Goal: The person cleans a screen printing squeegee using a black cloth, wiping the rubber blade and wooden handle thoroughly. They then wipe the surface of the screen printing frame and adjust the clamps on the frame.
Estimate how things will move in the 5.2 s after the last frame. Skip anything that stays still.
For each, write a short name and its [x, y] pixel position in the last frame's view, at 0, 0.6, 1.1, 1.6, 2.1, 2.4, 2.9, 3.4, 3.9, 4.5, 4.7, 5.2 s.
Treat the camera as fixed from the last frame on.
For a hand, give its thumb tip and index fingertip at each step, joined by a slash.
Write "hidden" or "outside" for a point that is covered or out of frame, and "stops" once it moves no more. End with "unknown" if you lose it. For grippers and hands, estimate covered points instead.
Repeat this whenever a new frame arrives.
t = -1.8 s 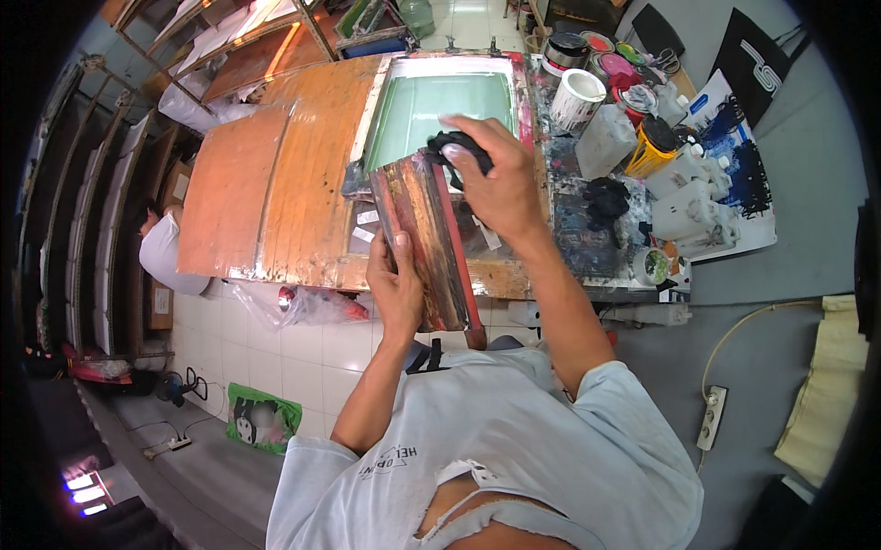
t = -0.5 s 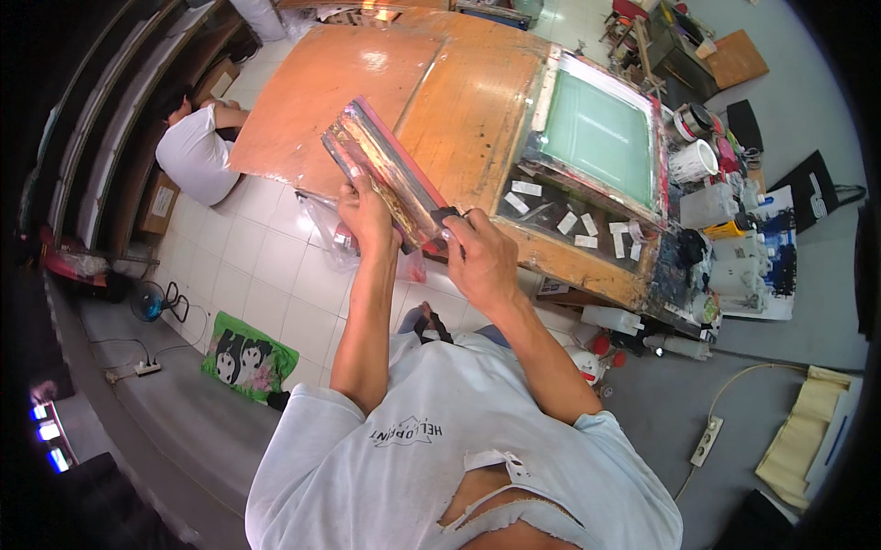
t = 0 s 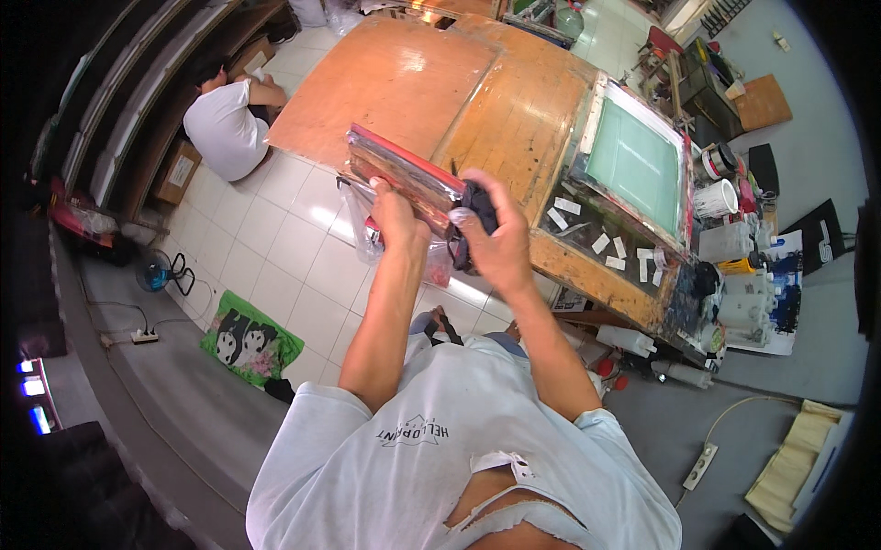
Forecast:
wooden squeegee with red rubber blade: [407, 179] [404, 194] [445, 204] [477, 246] [562, 247] [589, 266] [614, 251] [567, 194] [532, 253] [566, 325] [563, 281] hidden
black cloth: [474, 217] [391, 231] [375, 259] [570, 172] [669, 204] [697, 246] [698, 217] [681, 271] [689, 310] [656, 307] hidden hidden
left hand: [373, 180]/[399, 169] [400, 183]/[445, 173] [419, 196]/[474, 203] [484, 216]/[539, 252] [560, 221]/[605, 250] [608, 251]/[610, 259] [617, 226]/[596, 230] [544, 174]/[544, 184] [522, 261]/[511, 259] [529, 386]/[535, 370] [488, 439]/[523, 423] [475, 403]/[494, 407]
right hand: [463, 207]/[469, 187] [404, 246]/[409, 209] [408, 287]/[397, 267] [569, 180]/[564, 170] [666, 182]/[653, 175] [670, 208]/[662, 203] [661, 219]/[664, 206] [618, 283]/[620, 272] [664, 330]/[666, 321] [580, 351]/[574, 350] [566, 298]/[565, 293] [528, 232]/[526, 230]

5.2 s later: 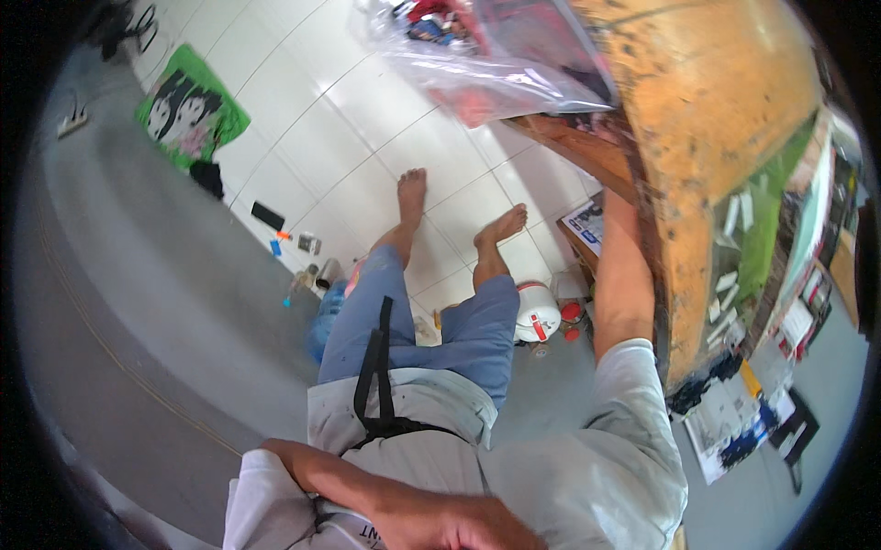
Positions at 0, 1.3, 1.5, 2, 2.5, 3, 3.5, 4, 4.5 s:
black cloth: hidden [788, 320] [765, 280] [789, 242] [817, 218] [780, 169] [746, 179] [794, 156] [748, 283]
left hand: outside [727, 17]/outside [709, 37]/[694, 0] [713, 40]/[695, 2] [712, 39]/[694, 1] [716, 45]/[698, 5] [713, 47]/[695, 6] [715, 44]/[699, 6] [716, 38]/[700, 1]
right hand: [624, 141]/[620, 134] [771, 322]/[783, 315] [753, 284]/[762, 268] [774, 238]/[780, 227] [786, 202]/[791, 192] [771, 178]/[779, 163] [761, 181]/[767, 173] [776, 153]/[775, 148] [745, 301]/[745, 289]

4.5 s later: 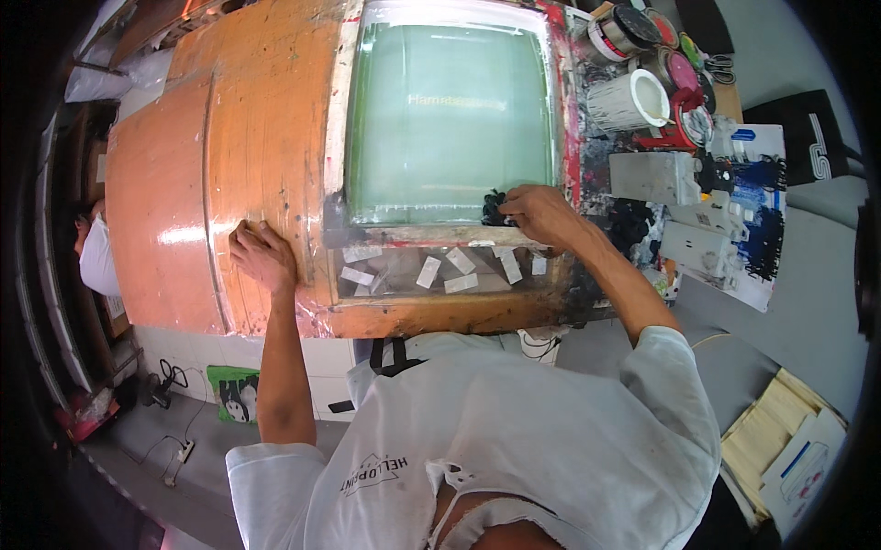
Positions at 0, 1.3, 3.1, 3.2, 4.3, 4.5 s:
black cloth: [497, 208] [368, 51] [521, 78] [511, 79] [465, 213] [360, 211]
right hand: [517, 217]/[502, 214] [390, 63]/[380, 53] [493, 104]/[484, 93] [494, 105]/[486, 94] [477, 212]/[463, 205] [367, 211]/[358, 206]

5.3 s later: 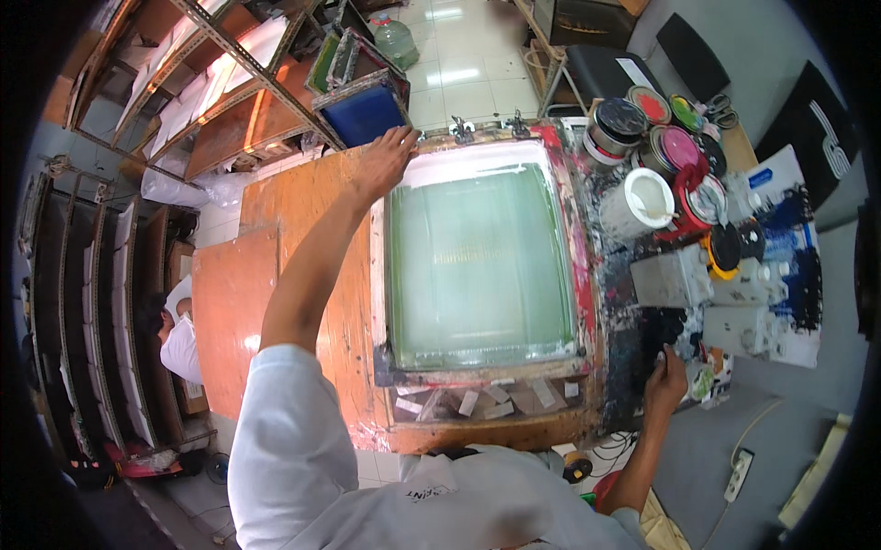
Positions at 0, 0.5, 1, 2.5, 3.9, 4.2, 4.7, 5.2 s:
left hand: [413, 151]/[415, 130] [410, 146]/[410, 135] [416, 144]/[408, 139] [460, 134]/[473, 118] [505, 234]/[512, 234] [522, 159]/[532, 142] [506, 130]/[529, 117] [512, 132]/[514, 123]
right hand: [663, 364]/[664, 347] [585, 344]/[599, 316] [592, 339]/[607, 310] [594, 344]/[614, 307] [595, 343]/[613, 308] [596, 345]/[613, 310] [586, 341]/[606, 314] [591, 339]/[610, 307]

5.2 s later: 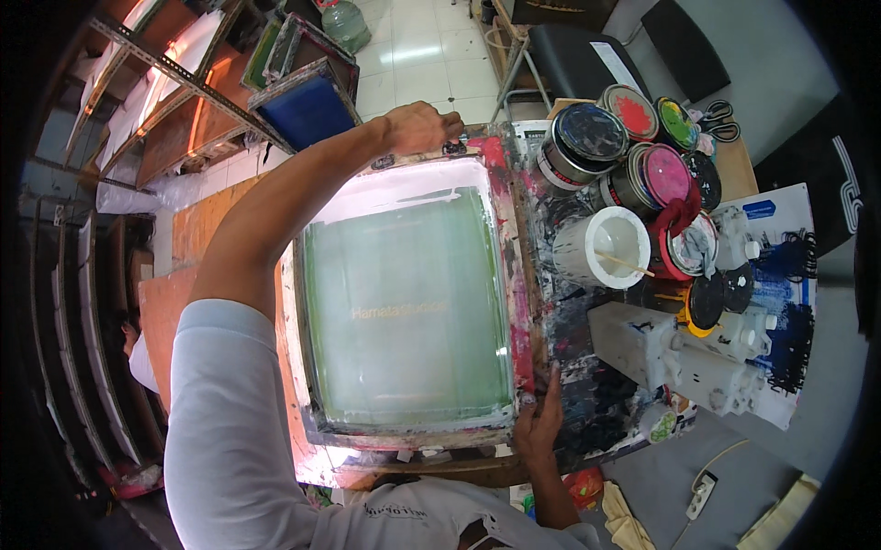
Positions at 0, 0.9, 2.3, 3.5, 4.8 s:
left hand: [447, 141]/[450, 128] [431, 125]/[437, 99] [437, 176]/[408, 132] [481, 204]/[466, 154] [389, 180]/[349, 149]

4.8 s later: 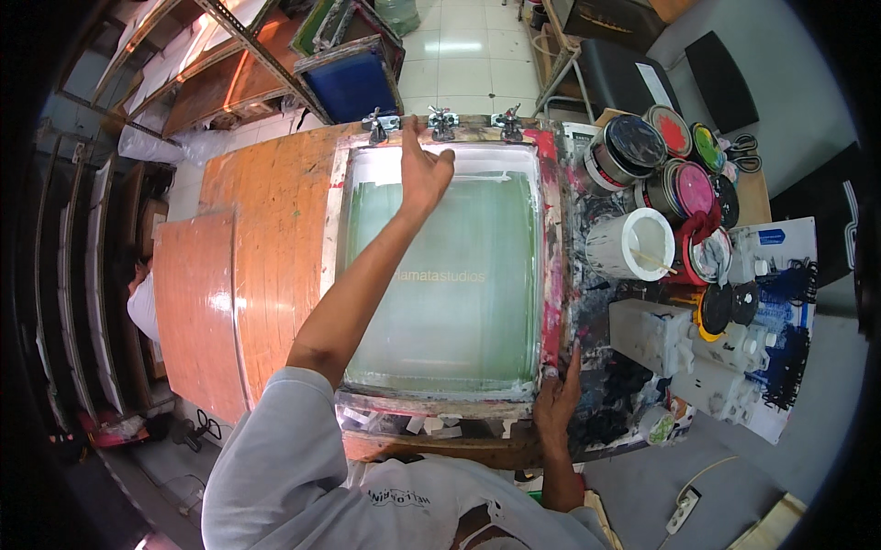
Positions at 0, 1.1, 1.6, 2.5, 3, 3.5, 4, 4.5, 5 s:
left hand: [447, 153]/[411, 119] [360, 116]/[323, 96] [400, 145]/[367, 112] [444, 123]/[399, 100] [315, 125]/[265, 131] [467, 138]/[426, 96] [422, 118]/[404, 80] [521, 147]/[489, 92] [520, 124]/[472, 79]
right hand: [557, 377]/[578, 341] [556, 369]/[579, 345] [557, 370]/[579, 344] [557, 371]/[574, 343] [553, 369]/[569, 344] [556, 373]/[565, 345] [551, 373]/[558, 348] stops

